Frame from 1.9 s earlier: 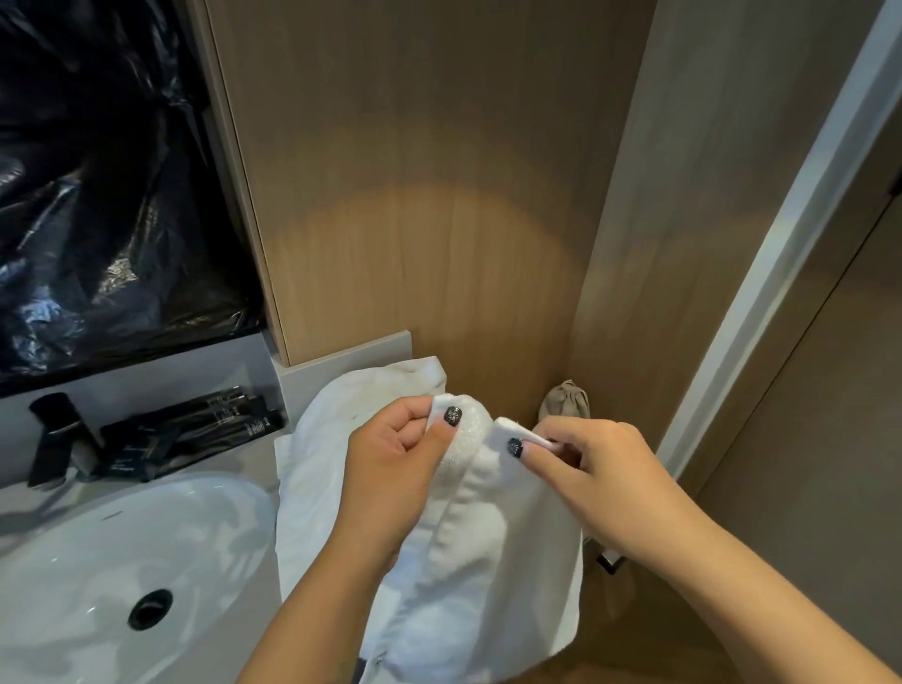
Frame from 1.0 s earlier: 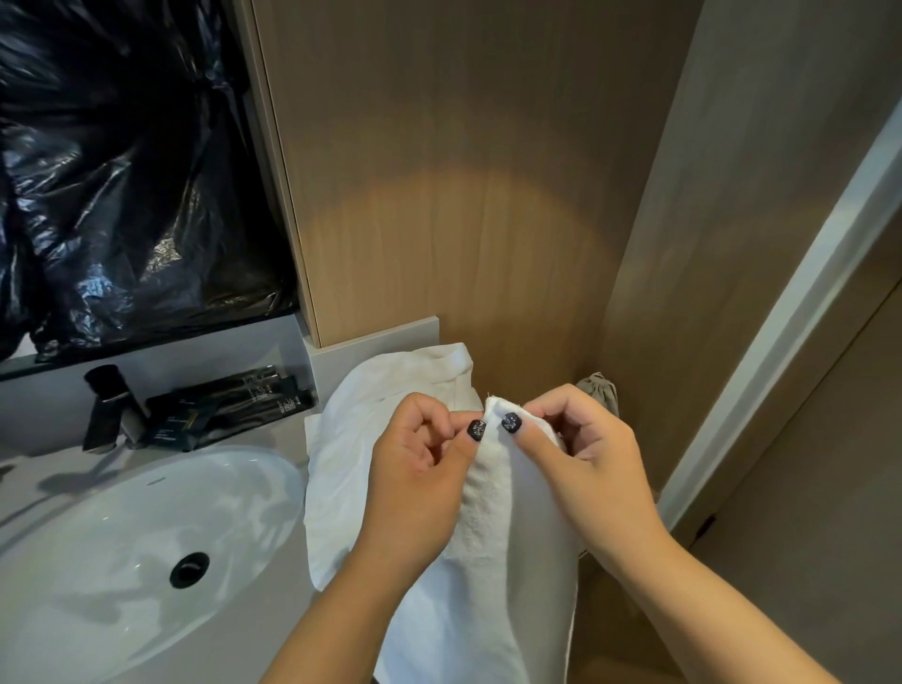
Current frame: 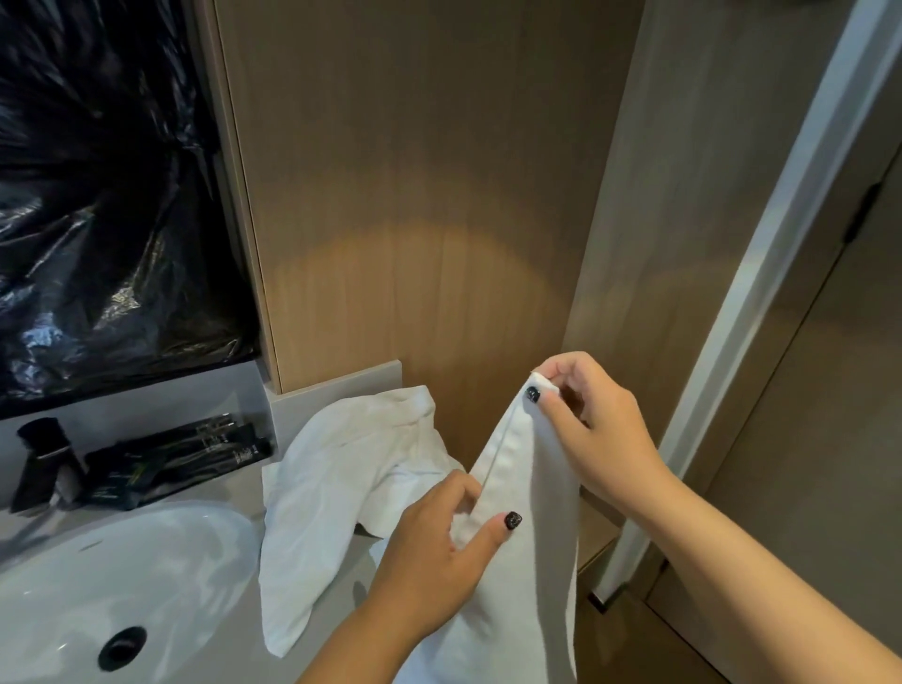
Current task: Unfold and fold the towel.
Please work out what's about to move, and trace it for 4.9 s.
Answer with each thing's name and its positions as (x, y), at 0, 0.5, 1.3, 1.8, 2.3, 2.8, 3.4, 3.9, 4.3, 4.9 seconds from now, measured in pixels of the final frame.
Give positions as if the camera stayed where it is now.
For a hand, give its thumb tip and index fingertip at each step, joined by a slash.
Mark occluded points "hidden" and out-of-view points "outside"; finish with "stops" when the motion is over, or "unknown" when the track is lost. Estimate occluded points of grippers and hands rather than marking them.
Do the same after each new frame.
white hand towel: (519, 564) (558, 507) (540, 531) (502, 575) (386, 577) (375, 538) (364, 519) (363, 532) (382, 534) (383, 532)
left hand: (514, 508)/(486, 506) (500, 558)/(476, 573) (432, 492)/(391, 520) (378, 525)/(357, 499) (245, 497)/(244, 507) (244, 467)/(236, 473) (330, 476)/(315, 453) (291, 529)/(265, 504) (289, 646)/(254, 615) outside
right hand: (535, 385)/(532, 382) (635, 335)/(633, 332) (689, 391)/(685, 389) (640, 427)/(629, 419) (501, 442)/(501, 434) (433, 401)/(437, 397) (364, 458)/(366, 426) (377, 460)/(391, 428) (365, 595)/(357, 553) (378, 620)/(372, 582)

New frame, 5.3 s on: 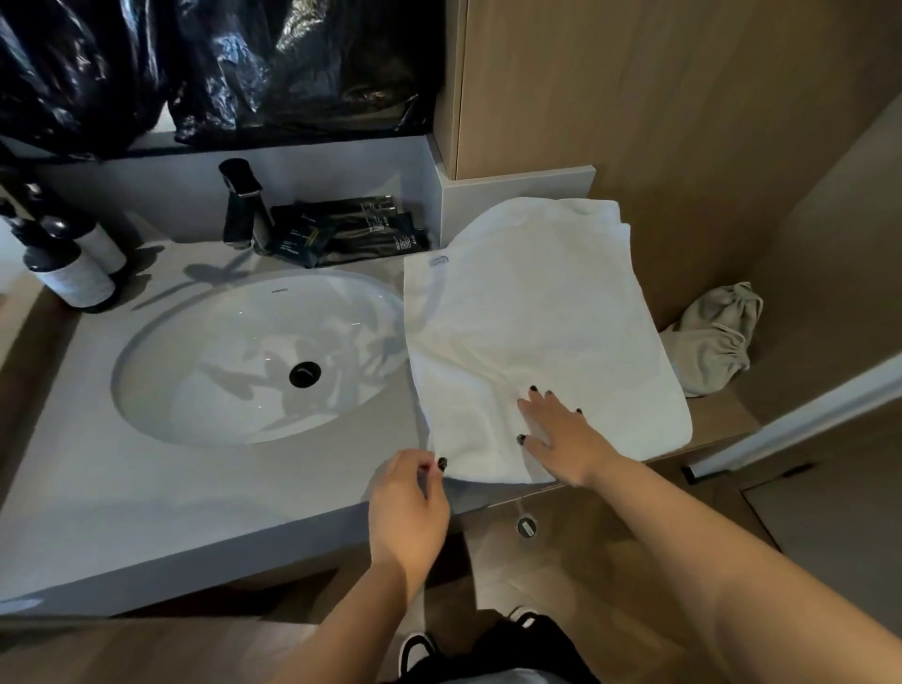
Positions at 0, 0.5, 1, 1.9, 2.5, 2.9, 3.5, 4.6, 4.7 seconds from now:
white hand towel: (536, 360) (535, 355) (536, 362) (532, 360) (523, 359) (530, 358) (544, 360) (570, 376) (562, 364)
left hand: (434, 466)/(443, 464) (435, 472)/(447, 465) (417, 469)/(405, 472) (483, 417)/(466, 372) (587, 444)/(577, 395) (610, 460)/(582, 391) (547, 467)/(563, 431) (430, 376)/(427, 389) (425, 355)/(428, 364)
right hand: (523, 432)/(519, 394) (526, 429)/(520, 393) (520, 439)/(520, 396) (579, 412)/(586, 374) (662, 414)/(673, 423) (682, 431)/(678, 423) (709, 438)/(697, 428) (800, 413)/(785, 425) (788, 401)/(777, 403)

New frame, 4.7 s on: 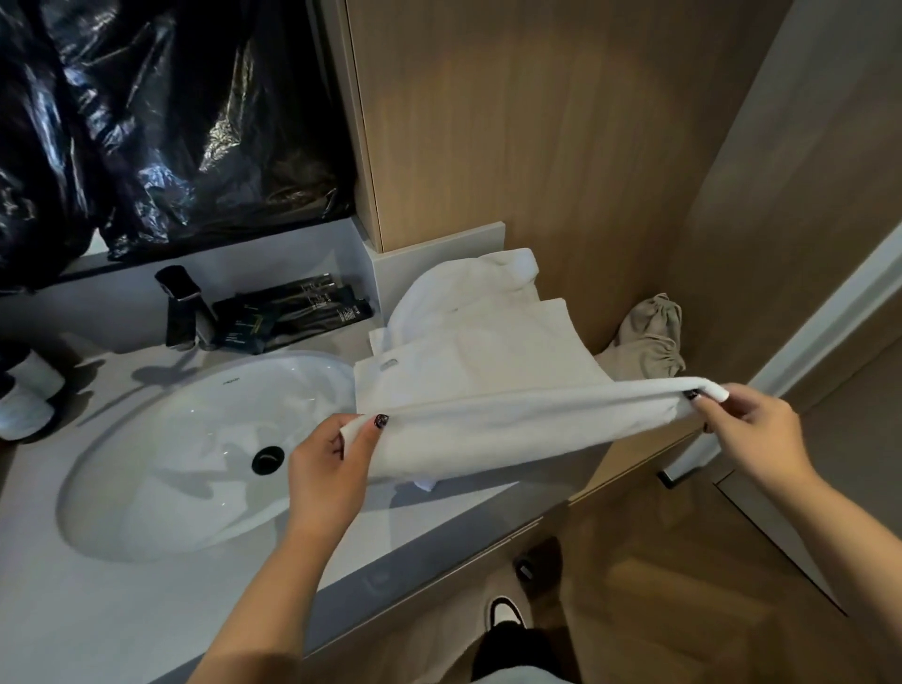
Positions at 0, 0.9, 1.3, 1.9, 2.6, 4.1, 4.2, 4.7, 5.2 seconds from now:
white hand towel: (500, 402) (474, 382) (479, 385) (477, 381) (439, 546) (421, 501) (418, 502) (421, 501) (420, 477)
left hand: (374, 419)/(378, 427) (355, 354)/(359, 380) (360, 362)/(366, 378) (346, 361)/(361, 383) (246, 529)/(252, 587) (343, 540)/(309, 501) (386, 556)/(356, 502) (406, 590)/(401, 502) (304, 614)/(335, 534)
right hand: (695, 395)/(688, 399) (578, 299)/(575, 314) (561, 301)/(552, 312) (569, 293)/(565, 309) (541, 406)/(569, 440) (503, 453)/(490, 414) (488, 483)/(470, 442) (500, 560)/(448, 501) (521, 454)/(478, 444)

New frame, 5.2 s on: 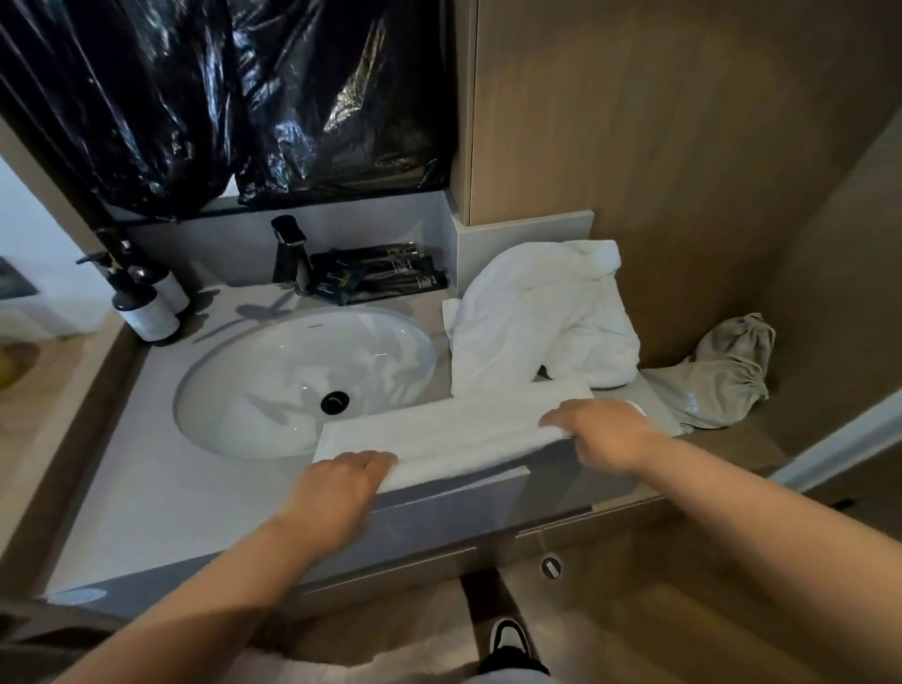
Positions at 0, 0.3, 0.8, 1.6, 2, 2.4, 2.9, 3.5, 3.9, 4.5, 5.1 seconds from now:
white hand towel: (472, 434) (481, 406) (480, 421) (488, 406) (484, 405) (486, 407) (484, 406) (486, 410) (486, 410) (484, 431) (492, 415)
left hand: (354, 527)/(390, 467) (342, 366)/(351, 367) (363, 385)/(349, 393) (448, 461)/(452, 431) (429, 454)/(420, 458) (467, 432)/(469, 397) (457, 429)/(437, 380) (430, 387)/(416, 356) (393, 380)/(408, 372) (378, 423)/(366, 402) (358, 363)/(354, 397)
right hand: (572, 434)/(531, 417) (611, 353)/(596, 349) (578, 363)/(578, 363) (497, 434)/(479, 396) (492, 442)/(481, 396) (493, 425)/(477, 395) (524, 419)/(522, 376) (555, 357)/(535, 332) (586, 378)/(569, 361) (620, 417)/(608, 398) (614, 386)/(604, 369)

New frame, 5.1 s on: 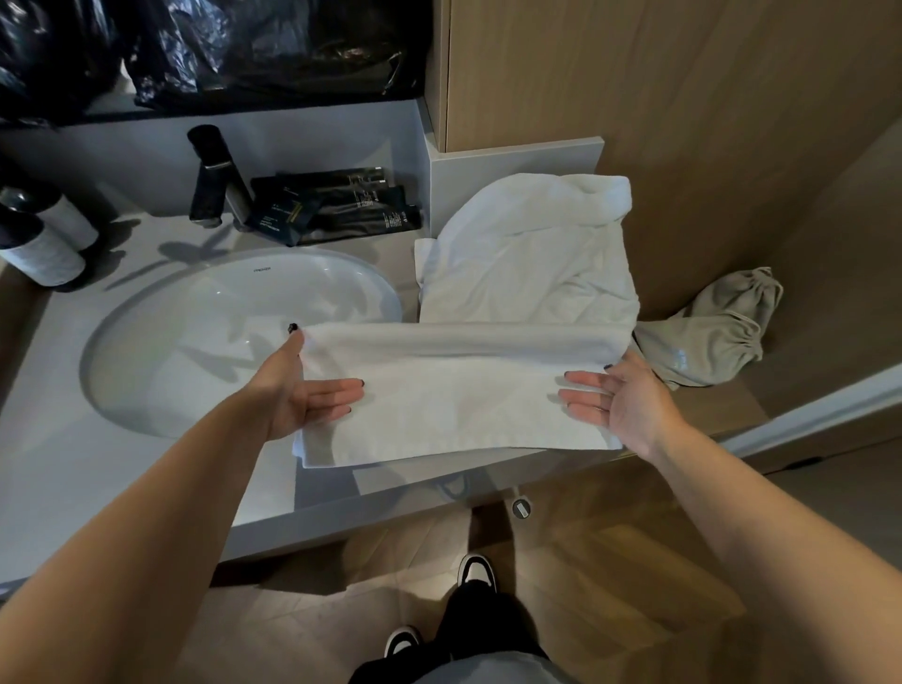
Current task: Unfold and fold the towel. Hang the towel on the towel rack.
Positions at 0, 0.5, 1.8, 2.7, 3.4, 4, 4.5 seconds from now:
white hand towel: (462, 392) (461, 409) (451, 417) (451, 418) (449, 432) (493, 418) (717, 278)
left hand: (300, 328)/(302, 362) (331, 385)/(334, 393) (412, 424)/(414, 392) (381, 408)/(338, 389) (368, 445)/(340, 400) (511, 393)/(496, 347) (798, 242)/(720, 174)
right hand: (607, 364)/(597, 342) (593, 362)/(583, 355) (464, 414)/(448, 385) (516, 398)/(557, 357) (553, 380)/(579, 361) (594, 298)/(675, 209) (796, 258)/(774, 242)

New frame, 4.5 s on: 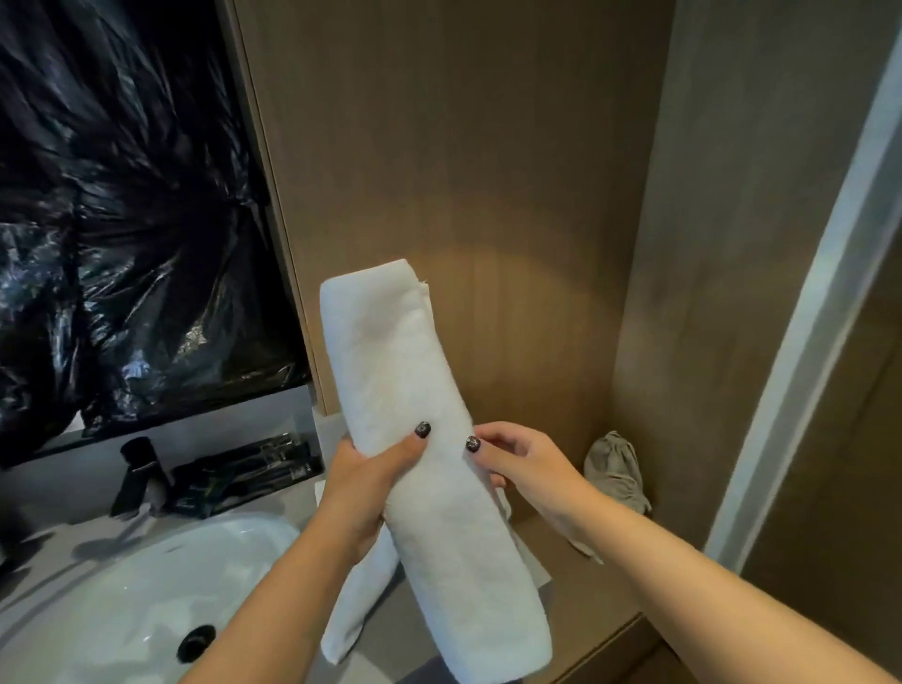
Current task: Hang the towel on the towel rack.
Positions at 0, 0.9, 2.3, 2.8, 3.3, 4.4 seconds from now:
white hand towel: (430, 465) (718, 88) outside outside outside outside
left hand: (437, 443)/(416, 416) outside/(631, 27) outside unknown
right hand: (465, 446)/(458, 440) (740, 64)/(732, 76) outside unknown

